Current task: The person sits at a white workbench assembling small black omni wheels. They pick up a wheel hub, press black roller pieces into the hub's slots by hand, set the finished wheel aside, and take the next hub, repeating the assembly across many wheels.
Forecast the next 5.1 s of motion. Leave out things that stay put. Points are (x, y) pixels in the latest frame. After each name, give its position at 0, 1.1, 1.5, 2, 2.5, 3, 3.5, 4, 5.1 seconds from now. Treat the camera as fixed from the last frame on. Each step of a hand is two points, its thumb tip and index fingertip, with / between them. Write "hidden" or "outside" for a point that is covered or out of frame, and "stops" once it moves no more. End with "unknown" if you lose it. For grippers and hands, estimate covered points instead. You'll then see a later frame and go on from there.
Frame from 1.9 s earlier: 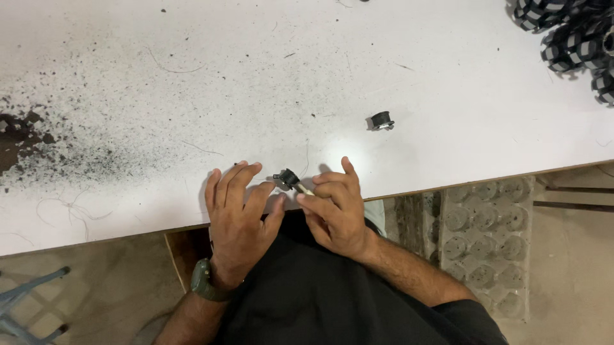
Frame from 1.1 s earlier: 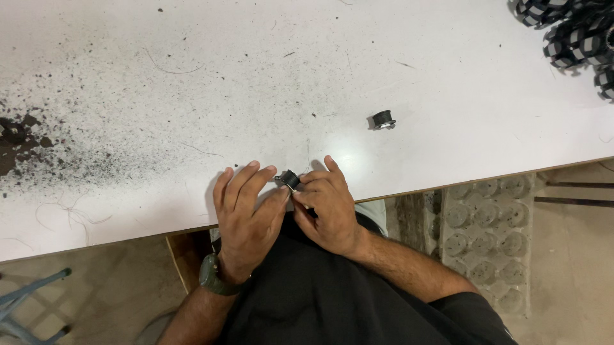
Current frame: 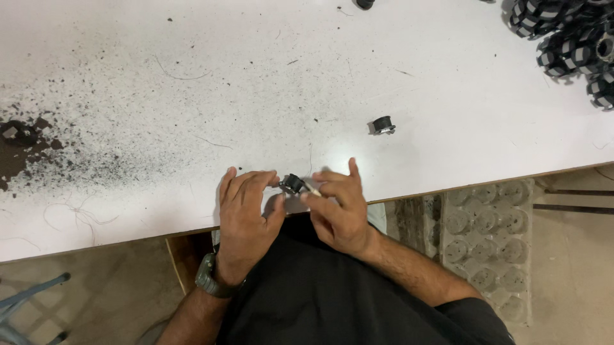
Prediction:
small white-handled blade tool: (312, 191) (304, 170) (303, 170) (305, 168) (304, 169) (306, 168) (308, 167) (312, 208) (304, 199)
left hand: (278, 195)/(273, 175) (260, 186)/(258, 182) (286, 190)/(286, 185) (272, 190)/(269, 190) (279, 188)/(279, 189) (275, 188)/(277, 181) (281, 187)/(281, 184) (287, 189)/(286, 186) (288, 190)/(287, 189)
right hand: (306, 199)/(301, 194) (294, 203)/(299, 180) (294, 202)/(300, 181) (296, 203)/(302, 180) (295, 202)/(301, 179) (296, 201)/(301, 178) (298, 200)/(304, 177) (307, 208)/(312, 203) (306, 207)/(308, 203)

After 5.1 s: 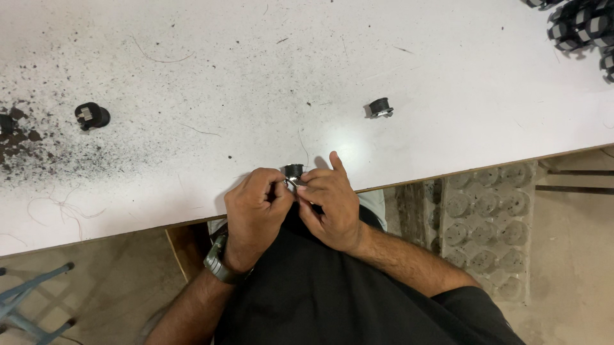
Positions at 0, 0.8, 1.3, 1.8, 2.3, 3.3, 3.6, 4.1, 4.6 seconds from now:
small white-handled blade tool: (297, 188) (339, 146) (303, 152) (302, 148) (306, 151) (305, 187) stops
small black spool-shaped hub: (293, 172) (408, 43) stops
small black spool-shaped hub: (92, 116) (116, 123) (299, 175) (295, 170) (294, 170) (301, 175) stops
left hand: (281, 179)/(280, 178) (137, 126)/(119, 116) (281, 181)/(287, 164) (277, 177)/(282, 166) (268, 192)/(282, 155) (288, 185)/(285, 178) (293, 186)/(291, 180) (297, 186)/(294, 187) (288, 183)/(287, 179)
right hand: (300, 196)/(301, 192) (343, 159)/(339, 152) (290, 189)/(295, 159) (286, 186)/(296, 159) (294, 187)/(304, 163) (307, 196)/(310, 188) (309, 195)/(312, 189) (306, 194)/(311, 190) (306, 197)/(311, 195)

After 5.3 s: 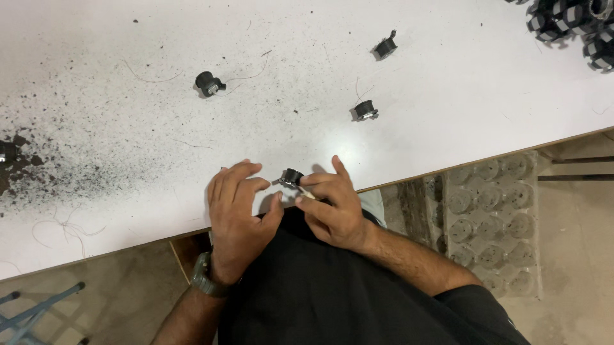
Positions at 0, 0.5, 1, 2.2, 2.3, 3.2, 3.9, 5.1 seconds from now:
small white-handled blade tool: (306, 193) (305, 160) (303, 162) (300, 193) (299, 193) (314, 157) (305, 160) (298, 195)
small black spool-shaped hub: (292, 178) (292, 177) (291, 180) (295, 179) (295, 178) (337, 120) stops
small black spool-shaped hub: (208, 83) (208, 83) (208, 83) (208, 83) (208, 83) (252, 135) (295, 178) (293, 180)
left hand: (276, 195)/(266, 183) (280, 185)/(278, 177) (281, 188)/(280, 184) (285, 189)/(279, 187) (284, 189)/(279, 187) (253, 147)/(247, 126) (279, 193)/(286, 178) (287, 192)/(284, 192)
right hand: (304, 203)/(298, 199) (290, 192)/(299, 170) (292, 195)/(298, 171) (300, 202)/(303, 195) (301, 201)/(301, 196) (310, 182)/(307, 167) (290, 191)/(299, 170) (299, 203)/(300, 198)

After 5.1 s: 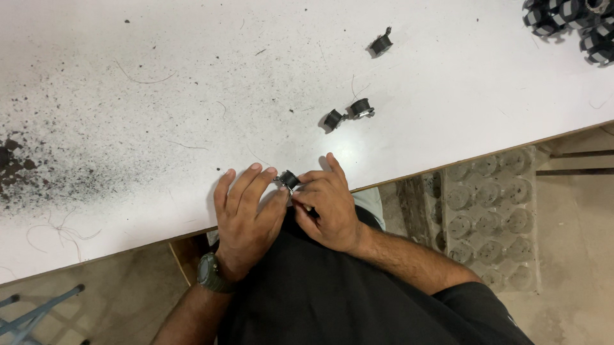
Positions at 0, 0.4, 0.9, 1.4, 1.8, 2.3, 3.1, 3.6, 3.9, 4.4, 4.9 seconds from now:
small white-handled blade tool: (295, 195) (296, 194) (292, 195) (305, 159) (304, 161) (301, 163) (297, 191) (295, 190) (294, 189) (354, 122) (340, 144)
small black spool-shaped hub: (289, 180) (288, 179) (286, 180) (289, 179) (289, 178) (288, 181) (288, 175) (289, 175) (290, 176) (348, 107) (348, 107)
small black spool-shaped hub: (4, 155) (4, 155) (4, 155) (4, 155) (4, 155) (4, 155) (4, 155) (4, 155) (4, 155) (4, 155) outside
left hand: (283, 192)/(280, 192) (278, 190)/(277, 188) (278, 192)/(277, 188) (276, 182)/(270, 168) (272, 187)/(270, 182) (272, 186)/(270, 179) (281, 189)/(274, 188) (281, 188)/(275, 187) (281, 187)/(275, 187) (20, 171)/outside outside
right hand: (296, 203)/(296, 198) (297, 204)/(298, 199) (295, 201)/(293, 199) (294, 196)/(300, 173) (289, 192)/(299, 172) (291, 196)/(295, 172) (297, 201)/(298, 195) (297, 201)/(298, 196) (296, 197)/(295, 194) (352, 128)/(353, 119) (342, 153)/(341, 145)

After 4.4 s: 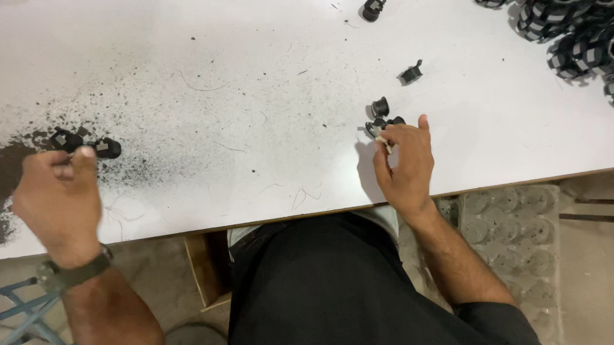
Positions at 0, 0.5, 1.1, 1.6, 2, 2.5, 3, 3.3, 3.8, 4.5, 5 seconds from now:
small white-handled blade tool: (383, 140) (368, 159) (348, 161) (333, 162) (323, 172) (329, 170) (329, 175) (341, 186) (321, 197) (320, 198) (316, 200)
small black spool-shaped hub: (106, 149) (106, 149) (106, 149) (296, 169) (318, 193) (316, 190) stops
small black spool-shaped hub: (66, 141) (57, 127) (263, 119) stops
left hand: (88, 154)/(67, 158) (85, 99)/(37, 83) (287, 126)/(263, 99) (311, 174)/(298, 157) (313, 200)/(312, 190) (299, 218)/(301, 197) (305, 201)/(305, 192) stops
right hand: (380, 146)/(382, 137) (369, 167)/(369, 159) (304, 236)/(295, 236) (330, 195)/(327, 176) (314, 207)/(318, 182) (312, 204)/(322, 179) (313, 201)/(325, 182) (330, 203)/(330, 192) (323, 208)/(325, 202) (324, 209)/(324, 203) (318, 210)/(317, 205)

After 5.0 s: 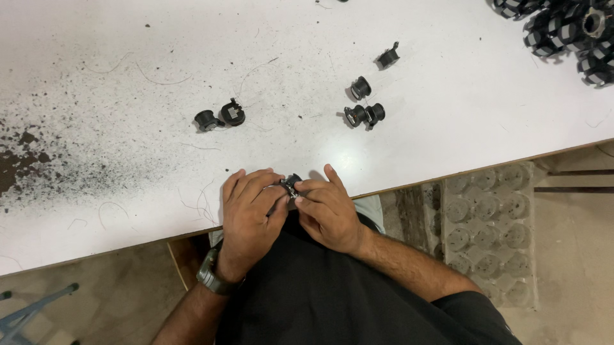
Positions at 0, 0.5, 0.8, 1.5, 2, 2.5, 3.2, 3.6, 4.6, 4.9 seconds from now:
small white-handled blade tool: (296, 196) (309, 164) (306, 168) (303, 168) (306, 206) (302, 185) (310, 160) (297, 162) (293, 194) (292, 196)
small black spool-shaped hub: (292, 184) (295, 183) (294, 185) (293, 187) (293, 189) (298, 175) (330, 129) stops
small black spool-shaped hub: (232, 113) (232, 113) (232, 113) (232, 113) (232, 113) (232, 113) (283, 172) (286, 184) stops
left hand: (283, 198)/(284, 191) (283, 192)/(278, 174) (279, 193)/(277, 184) (275, 194)/(274, 192) (286, 198)/(280, 196) (285, 187)/(281, 187) (292, 184)/(276, 164) (275, 203)/(267, 167) (277, 197)/(275, 196) (281, 197)/(279, 193)
right hand: (299, 206)/(297, 202) (297, 200)/(304, 174) (294, 199)/(300, 178) (295, 202)/(297, 180) (301, 208)/(302, 202) (306, 194)/(303, 190) (313, 192)/(303, 168) (293, 205)/(292, 172) (296, 204)/(295, 198) (295, 205)/(295, 200)

